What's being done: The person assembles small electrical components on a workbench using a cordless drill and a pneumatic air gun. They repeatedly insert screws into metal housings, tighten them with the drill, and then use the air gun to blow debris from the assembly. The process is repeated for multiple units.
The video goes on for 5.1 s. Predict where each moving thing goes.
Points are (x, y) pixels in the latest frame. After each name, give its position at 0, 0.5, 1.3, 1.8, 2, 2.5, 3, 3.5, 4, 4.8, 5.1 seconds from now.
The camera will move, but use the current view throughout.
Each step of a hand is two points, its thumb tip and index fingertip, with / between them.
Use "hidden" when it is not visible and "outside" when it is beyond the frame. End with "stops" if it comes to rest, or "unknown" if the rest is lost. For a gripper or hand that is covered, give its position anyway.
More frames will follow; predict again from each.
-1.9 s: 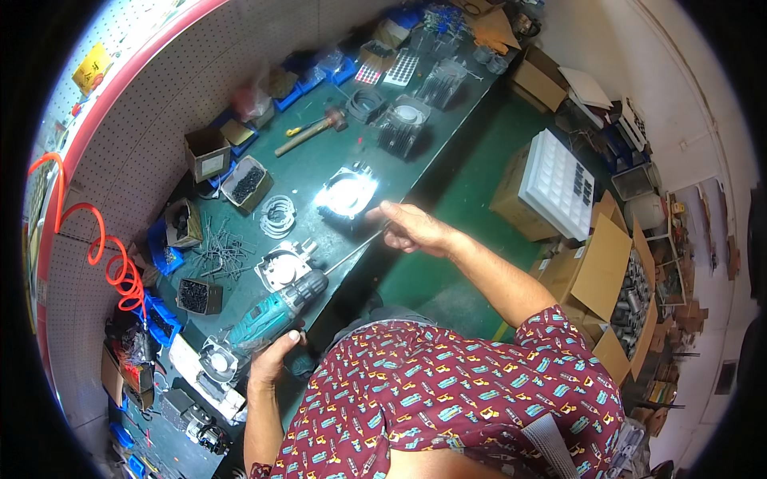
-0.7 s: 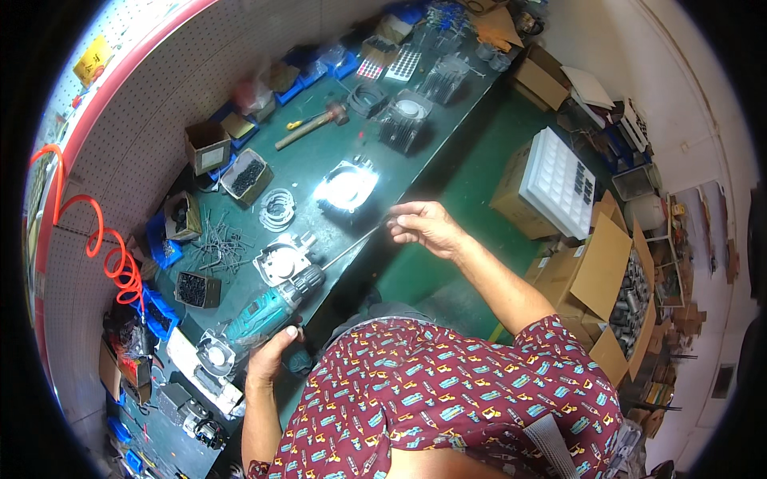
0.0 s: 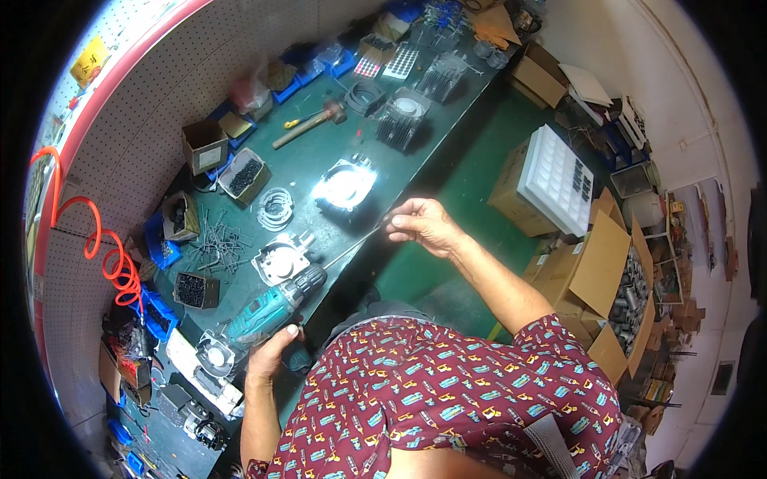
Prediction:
teal cordless drill: (267, 311) (266, 312) (266, 320) (261, 330) (259, 335) (267, 318) (270, 322) (251, 351) (232, 388) (225, 441) (219, 475)
small black screw: (387, 223) (387, 225) (387, 238) (372, 223) (349, 213) (325, 183) (308, 178) (260, 201) (207, 264) (165, 346) (168, 404)
left hand: (293, 330)/(291, 314) (293, 331)/(288, 314) (290, 337)/(286, 325) (291, 343)/(287, 329) (288, 342)/(284, 330) (296, 315)/(288, 304) (297, 315)/(286, 305) (273, 343)/(262, 330) (246, 386)/(238, 373) (233, 436)/(228, 424) (230, 475)/(227, 463)
right hand: (396, 218)/(395, 216) (395, 222)/(390, 218) (395, 234)/(389, 231) (376, 222)/(371, 219) (354, 211)/(349, 208) (330, 179)/(322, 181) (293, 147)/(289, 184) (239, 214)/(243, 217) (222, 288)/(228, 288) (211, 356)/(209, 350) (232, 412)/(231, 407)

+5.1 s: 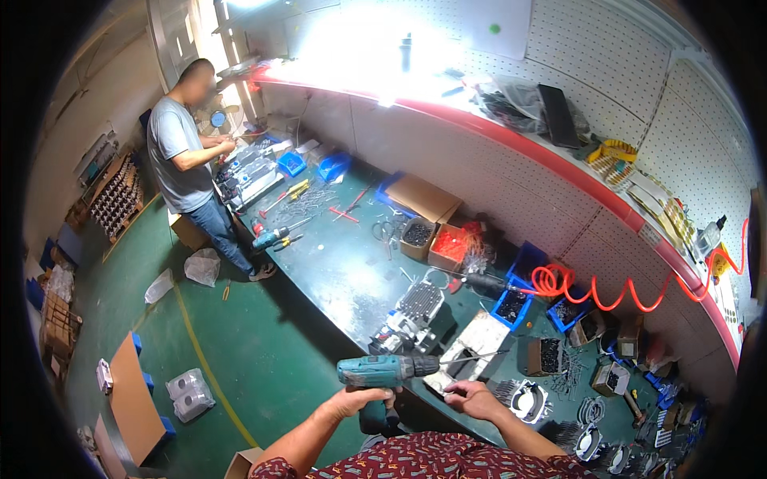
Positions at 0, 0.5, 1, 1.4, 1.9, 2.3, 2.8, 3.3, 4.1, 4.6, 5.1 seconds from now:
teal cordless drill: (376, 371) (287, 340) (254, 283) (292, 277) (327, 287) (352, 300) (366, 295) (392, 304) (485, 412) (535, 440) (574, 431)
small black screw: (500, 352) (384, 292) (349, 275) (386, 294) (429, 296) (450, 315) (469, 305) (511, 350) outside outside outside
left hand: (389, 395)/(397, 389) (299, 356)/(311, 352) (253, 300)/(263, 301) (286, 291)/(299, 297) (324, 305)/(332, 310) (353, 320)/(357, 325) (368, 315)/(374, 319) (386, 325)/(394, 329) (469, 433)/(473, 427) (525, 462)/(528, 451) (565, 451)/(564, 445)
right hand: (448, 398)/(447, 392) (363, 364)/(364, 358) (337, 346)/(345, 344) (368, 355)/(375, 355) (499, 329)/(497, 331) (499, 318)/(497, 317) (502, 303)/(505, 302) (520, 356)/(521, 359) outside outside outside

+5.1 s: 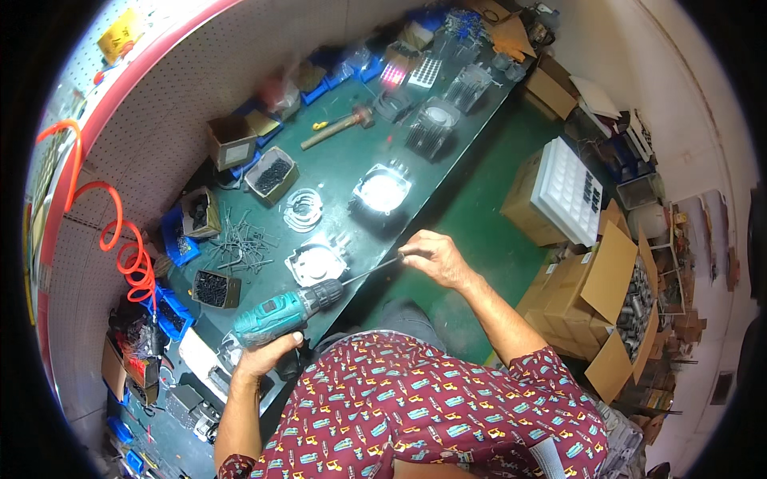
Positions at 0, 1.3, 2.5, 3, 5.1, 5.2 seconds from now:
teal cordless drill: (276, 317) (339, 242) (382, 235) (382, 243) (302, 335) (300, 337)
left hand: (298, 338)/(297, 325) (353, 263)/(343, 245) (376, 238)/(353, 230) (381, 257)/(360, 243) (323, 327)/(320, 332) (321, 329)/(318, 334)
right hand: (408, 261)/(404, 251) (398, 193)/(393, 186) (370, 189)/(366, 179) (369, 192)/(367, 181) (342, 179)/(336, 173) (333, 187)/(328, 181)

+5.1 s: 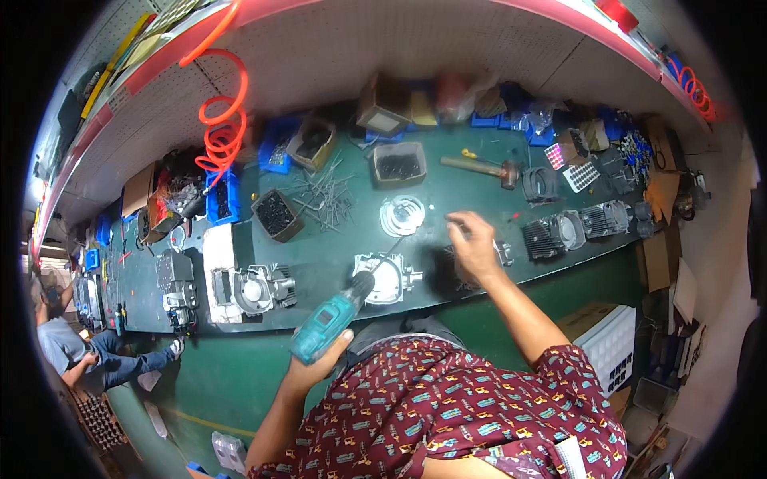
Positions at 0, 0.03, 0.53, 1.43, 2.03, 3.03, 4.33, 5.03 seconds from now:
teal cordless drill: (326, 325) (322, 324) (295, 355) (304, 316) (494, 290) (536, 278) (575, 205) (578, 202)
handful of black screws: hidden hidden hidden (431, 153) (565, 242) (585, 221) hidden hidden
left hand: (349, 333)/(342, 334) (346, 333)/(339, 333) (317, 360)/(312, 356) (328, 318)/(320, 306) (510, 309)/(502, 293) (548, 293)/(543, 278) (578, 223)/(568, 211) (583, 224)/(573, 208)
right hand: (459, 225)/(459, 215) (447, 224)/(446, 215) (392, 173)/(391, 169) (432, 143)/(428, 142) (569, 241)/(561, 239) (587, 216)/(584, 222) (557, 228)/(553, 216) (559, 228)/(556, 221)

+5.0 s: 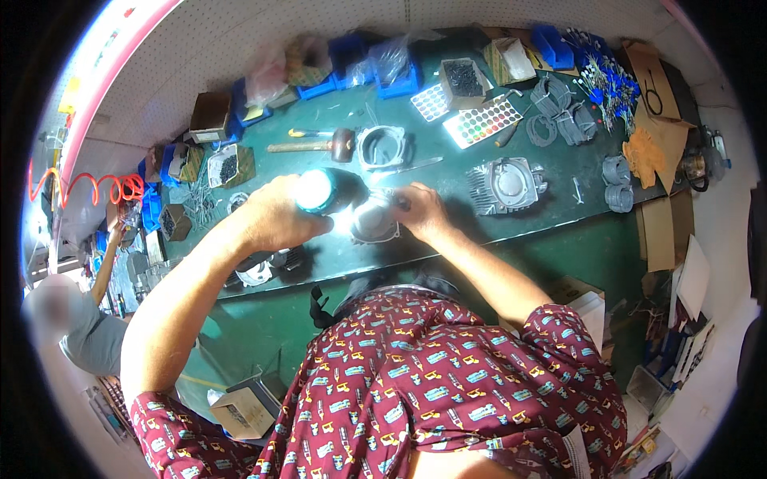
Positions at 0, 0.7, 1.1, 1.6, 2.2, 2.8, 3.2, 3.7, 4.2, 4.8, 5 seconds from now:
teal cordless drill: (324, 190) (276, 268) (274, 277) (272, 280) (300, 246) (332, 194) (317, 201) (269, 260) (266, 283) (279, 326) (291, 318)
handful of black screws: hidden (419, 196) (403, 199) hidden hidden hidden hidden (396, 179) (380, 187) hidden hidden
left hand: (322, 224)/(323, 199) (306, 293)/(303, 273) (304, 298)/(304, 281) (298, 301)/(294, 281) (313, 268)/(306, 248) (313, 216)/(311, 192) (311, 227)/(301, 205) (301, 279)/(294, 258) (293, 298)/(289, 285) (310, 340)/(297, 325) (317, 331)/(306, 312)
right hand: (394, 209)/(396, 198) (419, 186)/(411, 186) (409, 193)/(399, 195) (411, 177)/(408, 183) (385, 185)/(389, 180) (381, 182)/(385, 181) (378, 184)/(383, 181) (402, 171)/(393, 176) (387, 179)/(377, 185) (397, 246)/(375, 214) (404, 246)/(371, 216)

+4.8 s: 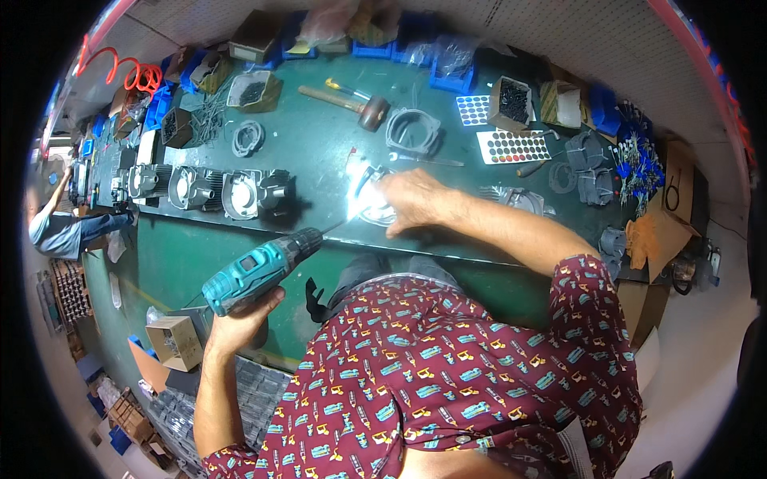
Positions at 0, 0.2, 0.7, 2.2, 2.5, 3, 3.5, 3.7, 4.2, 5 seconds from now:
teal cordless drill: (252, 273) (268, 269) (275, 258) (298, 247) (296, 248) (303, 253) (304, 251) (305, 248) (305, 246) (314, 244)
left hand: (280, 297)/(270, 277) (292, 291)/(285, 267) (289, 282)/(288, 258) (307, 271)/(297, 246) (306, 271)/(297, 248) (303, 273)/(294, 251) (306, 272)/(297, 249) (304, 270)/(296, 247) (305, 267)/(298, 245) (315, 269)/(307, 246)

